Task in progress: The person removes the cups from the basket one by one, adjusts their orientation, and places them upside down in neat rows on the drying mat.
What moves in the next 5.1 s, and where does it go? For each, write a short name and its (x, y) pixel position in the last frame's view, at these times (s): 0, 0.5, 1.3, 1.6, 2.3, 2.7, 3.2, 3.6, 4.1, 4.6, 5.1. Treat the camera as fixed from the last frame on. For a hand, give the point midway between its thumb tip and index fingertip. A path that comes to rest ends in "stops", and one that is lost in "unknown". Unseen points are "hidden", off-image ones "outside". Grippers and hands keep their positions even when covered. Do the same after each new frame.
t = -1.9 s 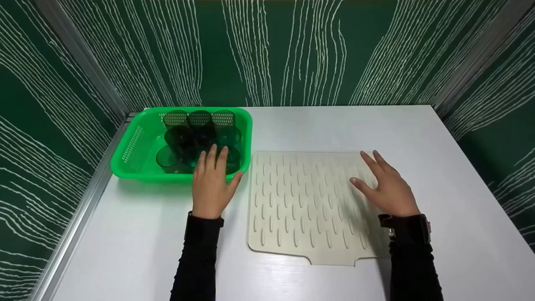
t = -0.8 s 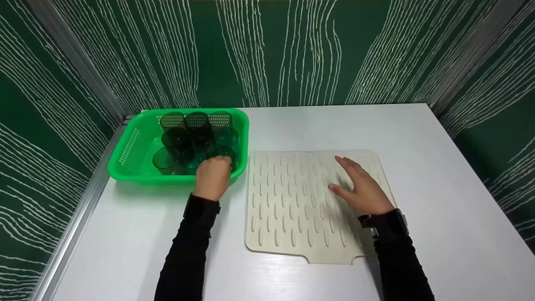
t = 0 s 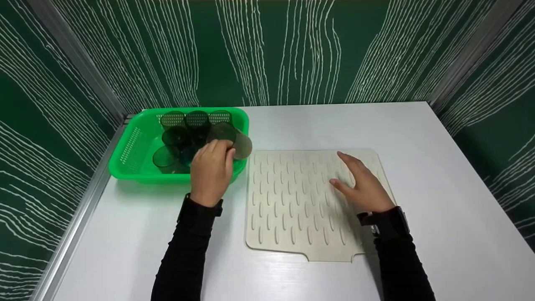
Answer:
amber translucent cup: (231, 140) (270, 155) (308, 178) (310, 178) (317, 175) (315, 166) (287, 153) (272, 153) stops
left hand: (245, 146) (274, 160) (301, 178) (302, 179) (290, 178) (267, 169) (255, 173) (258, 177) (262, 180) stops
right hand: (346, 165) (340, 166) (323, 174) (323, 175) (332, 170) (330, 158) (297, 144) (276, 143) (273, 146) (273, 148) (278, 144)

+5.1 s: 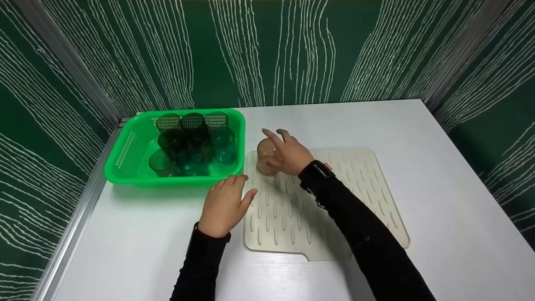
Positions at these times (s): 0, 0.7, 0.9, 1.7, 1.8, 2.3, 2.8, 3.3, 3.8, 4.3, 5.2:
teal translucent cup: (192, 162) (192, 162) (192, 162) (192, 162) (192, 162) (192, 162) (193, 160) (193, 158) (192, 151) (216, 144) (287, 171)
left hand: (262, 183) (263, 183) (263, 182) (253, 177) (250, 174) (214, 159) (209, 167) (210, 166) (208, 151) (230, 149) (286, 174)
right hand: (275, 145) (332, 156) (335, 161) (340, 171) (340, 171) (340, 172) (339, 173) (339, 173) (338, 173) (339, 171) (333, 162)

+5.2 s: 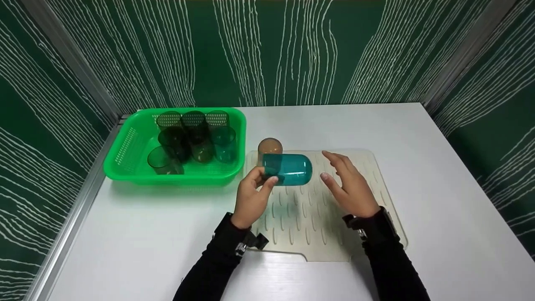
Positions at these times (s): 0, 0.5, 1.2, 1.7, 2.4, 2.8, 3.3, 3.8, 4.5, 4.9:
teal translucent cup: (288, 170) (301, 178) (304, 180) (312, 178) (317, 149) (309, 153) (312, 159) stops
left hand: (286, 174) (298, 180) (301, 182) (287, 179) (256, 171) (249, 169) (251, 170) (252, 171) stops
right hand: (333, 163) (323, 169) (317, 175) (326, 169) (329, 138) (315, 142) (316, 148) (314, 151) (313, 149) (316, 143)

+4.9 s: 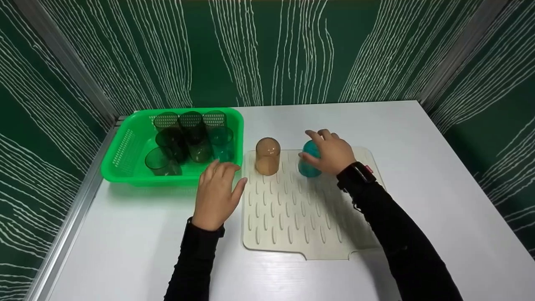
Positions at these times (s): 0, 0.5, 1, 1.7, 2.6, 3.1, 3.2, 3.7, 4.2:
pink translucent cup: (163, 162) (163, 162) (163, 162) (163, 162) (163, 162) (163, 161) (163, 161) (164, 161) (160, 150)
left hand: (253, 172) (253, 173) (253, 173) (248, 171) (195, 154) (181, 164) (183, 164) (178, 166) (175, 156)
right hand: (313, 142) (326, 153) (337, 160) (340, 161) (345, 163) unknown

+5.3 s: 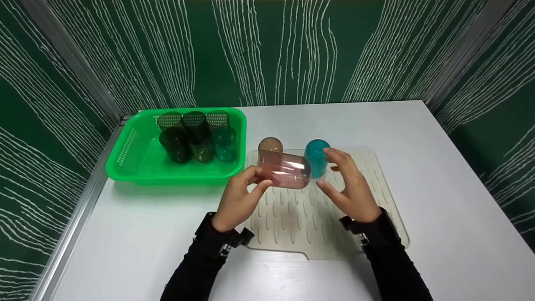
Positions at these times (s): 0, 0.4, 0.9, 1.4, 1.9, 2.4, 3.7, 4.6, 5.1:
pink translucent cup: (284, 170) (305, 178) (309, 181) (308, 183) (313, 179) (345, 156) (358, 160) stops
left hand: (284, 178) (300, 184) (305, 187) (304, 188) (297, 184) (276, 181) (279, 187) (275, 184) (257, 158)
right hand: (332, 165) (322, 173) (322, 175) (322, 175) (328, 172) (356, 149) (364, 149) (361, 143) (357, 145)

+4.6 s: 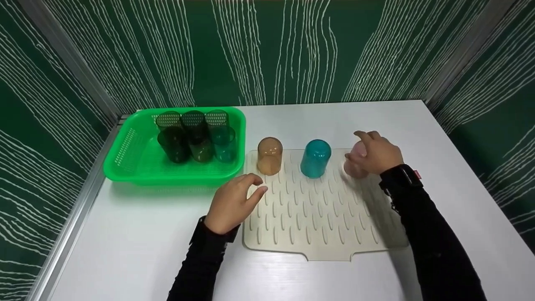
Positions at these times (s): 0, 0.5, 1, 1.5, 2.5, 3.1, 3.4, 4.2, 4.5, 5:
teal translucent cup: (224, 144) (224, 144) (224, 144) (224, 142) (223, 142) (217, 129) (245, 137) (299, 177) (302, 180) (301, 181)
left hand: (275, 184) (257, 158) (242, 140) (243, 142) (237, 146) (230, 127) (250, 138) (293, 178) (297, 182) (298, 184)
right hand: (362, 143) (358, 145) (346, 156) (345, 163) (343, 167) (341, 168) (338, 164) (318, 167) stops

